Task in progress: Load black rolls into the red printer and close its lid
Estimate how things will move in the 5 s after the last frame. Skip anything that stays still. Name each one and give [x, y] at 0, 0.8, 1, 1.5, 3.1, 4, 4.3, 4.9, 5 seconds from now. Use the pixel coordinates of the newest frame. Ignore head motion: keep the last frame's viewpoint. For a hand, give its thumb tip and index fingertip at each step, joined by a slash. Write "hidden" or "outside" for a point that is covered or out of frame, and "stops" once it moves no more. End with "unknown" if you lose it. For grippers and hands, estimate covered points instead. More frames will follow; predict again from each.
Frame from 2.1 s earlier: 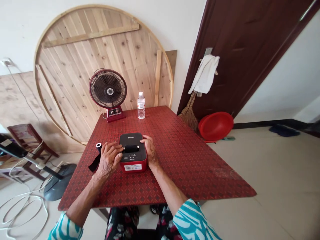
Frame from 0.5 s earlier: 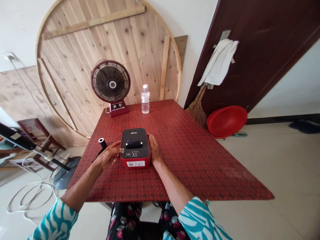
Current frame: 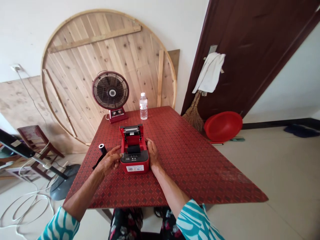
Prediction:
black roll with white core: [102, 149] [102, 149] [102, 149] [102, 149] [101, 151] [134, 146] [134, 151] hidden hidden
black roll with white core: [134, 149] [135, 147] [134, 147] [135, 142] [113, 140] stops
left hand: [123, 155]/[122, 147] [130, 147]/[140, 146] [130, 148]/[138, 147] [131, 146]/[138, 140] [104, 150]/[102, 147] [135, 150]/[138, 148] [138, 148]/[139, 152] [120, 148]/[123, 145] [120, 148]/[124, 145]

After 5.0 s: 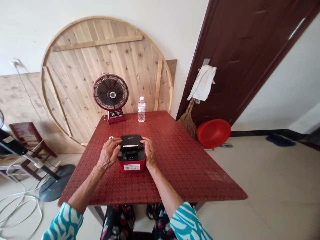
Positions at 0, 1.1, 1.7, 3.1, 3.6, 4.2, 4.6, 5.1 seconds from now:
black roll with white core: hidden hidden hidden [131, 148] [133, 147] [107, 139] [105, 154] [112, 159]
left hand: [119, 147]/[123, 144] [119, 151]/[120, 144] [120, 152]/[121, 143] [133, 147]/[136, 144] [133, 150]/[137, 148] [106, 142]/[103, 136] [105, 157]/[102, 150] [114, 143]/[113, 138]

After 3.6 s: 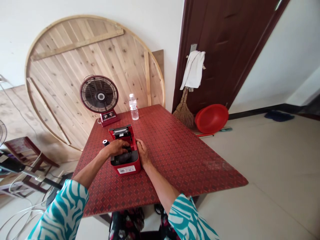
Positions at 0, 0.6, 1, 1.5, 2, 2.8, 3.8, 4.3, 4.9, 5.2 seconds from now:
black roll with white core: [125, 149] [93, 147] [97, 162] [95, 160] stops
left hand: [126, 152]/[130, 150] [96, 149]/[93, 142] [99, 164]/[96, 156] [107, 147]/[107, 142] [104, 145]/[104, 137] unknown

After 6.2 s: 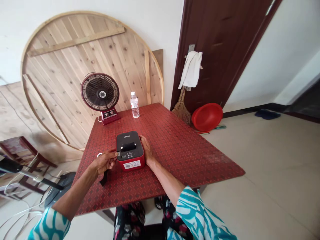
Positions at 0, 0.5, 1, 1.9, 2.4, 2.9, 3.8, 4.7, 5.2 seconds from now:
black roll with white core: hidden [130, 143] [130, 143] [130, 143] [130, 144] [130, 140] [112, 145] [110, 143] [110, 143]
left hand: [119, 154]/[117, 151] [119, 154]/[117, 151] [117, 148]/[116, 145] [128, 143]/[129, 142] [129, 146]/[132, 145] [129, 144]/[132, 138] [113, 148]/[113, 141] [100, 164]/[105, 153] [105, 152]/[105, 145]

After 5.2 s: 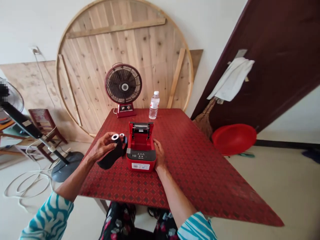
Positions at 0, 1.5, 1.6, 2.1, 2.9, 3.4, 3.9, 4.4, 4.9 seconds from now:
black roll with white core: [115, 142] [141, 144] stops
left hand: [117, 144]/[118, 138] [138, 153]/[141, 152] [137, 153]/[139, 151] [127, 148]/[133, 145] [128, 148]/[128, 139] [129, 149]/[130, 138] [130, 150]/[130, 139] [129, 150]/[129, 139] [141, 142]/[144, 141]
right hand: [154, 143]/[152, 140] [157, 124]/[151, 122] [158, 129]/[149, 129] [159, 142]/[150, 143] [158, 142]/[153, 139] stops

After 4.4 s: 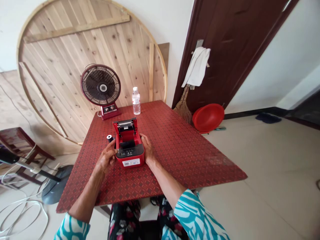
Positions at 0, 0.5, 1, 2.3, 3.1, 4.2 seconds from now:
black roll with white core: [128, 144] [128, 144] [129, 143] [104, 144] stops
black roll with white core: [110, 139] [110, 139] [110, 139] [110, 139] [111, 140] [123, 136]
left hand: [118, 151]/[117, 140] [128, 140]/[131, 138] [130, 146]/[134, 144] [106, 145]/[103, 140] [109, 140]/[110, 138] [120, 139]/[117, 132]

